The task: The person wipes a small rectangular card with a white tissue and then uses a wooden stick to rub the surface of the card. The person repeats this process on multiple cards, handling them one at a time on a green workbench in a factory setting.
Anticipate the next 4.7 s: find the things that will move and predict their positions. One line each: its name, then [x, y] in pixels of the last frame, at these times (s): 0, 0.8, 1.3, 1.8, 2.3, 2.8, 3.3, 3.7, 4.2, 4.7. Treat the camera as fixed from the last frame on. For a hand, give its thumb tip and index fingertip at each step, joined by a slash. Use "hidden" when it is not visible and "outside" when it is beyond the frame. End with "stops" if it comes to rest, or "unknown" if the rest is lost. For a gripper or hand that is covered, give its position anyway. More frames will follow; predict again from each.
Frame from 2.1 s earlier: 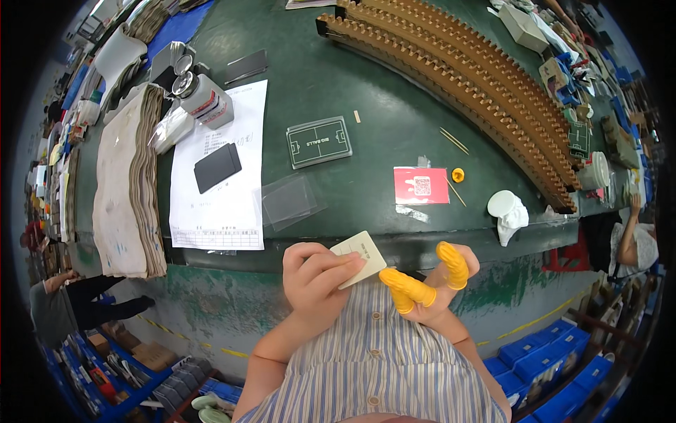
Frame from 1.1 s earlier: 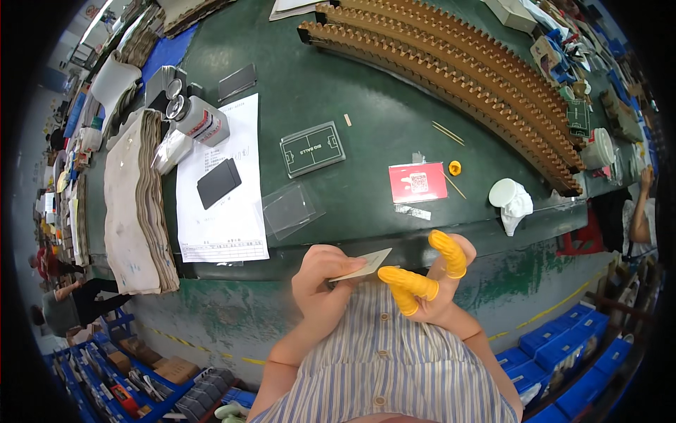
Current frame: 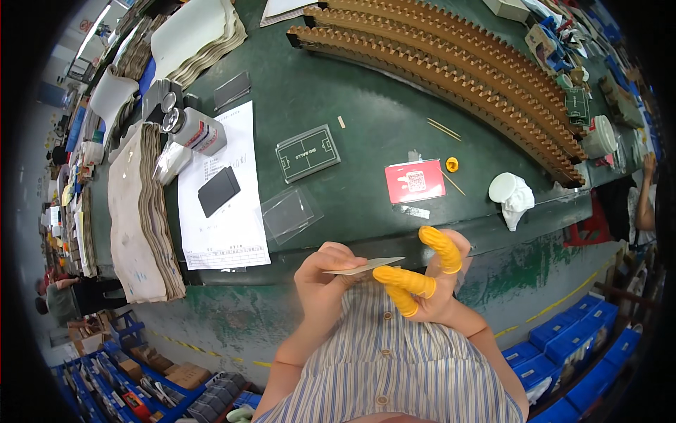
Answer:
cream and green printed card: [364, 265] [359, 264] [346, 250] [338, 236] [356, 235] [371, 227] [392, 222] [391, 228] [365, 222] [386, 229]
white bottle wrapped in tissue: [512, 198] [512, 198] [512, 198] [512, 198] [512, 198] [517, 202] [471, 251] [438, 245] [433, 268] [473, 255]
left hand: [362, 272]/[351, 267] [356, 265]/[342, 266] [342, 252]/[324, 254] [334, 245]/[334, 246] [355, 256]/[362, 256] [368, 251]/[376, 251] [385, 257]/[390, 253] [385, 264]/[389, 260] [361, 256]/[372, 248] [376, 234]/[376, 230]
right hand: [385, 282]/[377, 269] [385, 277]/[374, 264] [417, 233]/[421, 212] [438, 208]/[464, 176] [436, 250]/[464, 217] [493, 202]/[532, 178] [441, 263]/[490, 196] [416, 242]/[449, 184] [415, 266]/[453, 207] [462, 256]/[502, 194]

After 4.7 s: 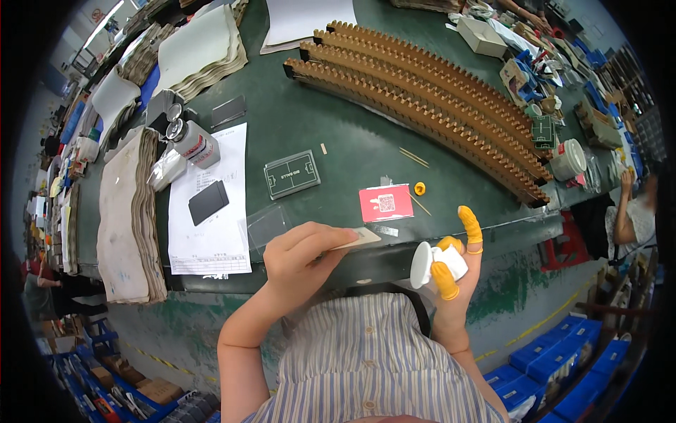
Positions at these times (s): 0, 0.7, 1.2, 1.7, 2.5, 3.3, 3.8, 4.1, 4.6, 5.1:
cream and green printed card: [357, 238] [358, 243] [359, 241] [369, 241] [342, 263] [351, 266] [352, 258] [353, 261] stops
white bottle wrapped in tissue: [436, 264] [469, 238] [479, 209] stops
left hand: [348, 243]/[348, 238] [353, 253]/[355, 240] [361, 248]/[355, 242] [376, 248]/[373, 238] [342, 255]/[338, 241] [351, 268]/[346, 258] [341, 273]/[347, 260] stops
right hand: [426, 265]/[463, 212] [467, 237]/[504, 213] [478, 209]/[512, 198] [482, 216]/[528, 207] [389, 220]/[391, 203] [383, 221]/[385, 203] [379, 277]/[385, 259] [370, 291]/[372, 276] stops

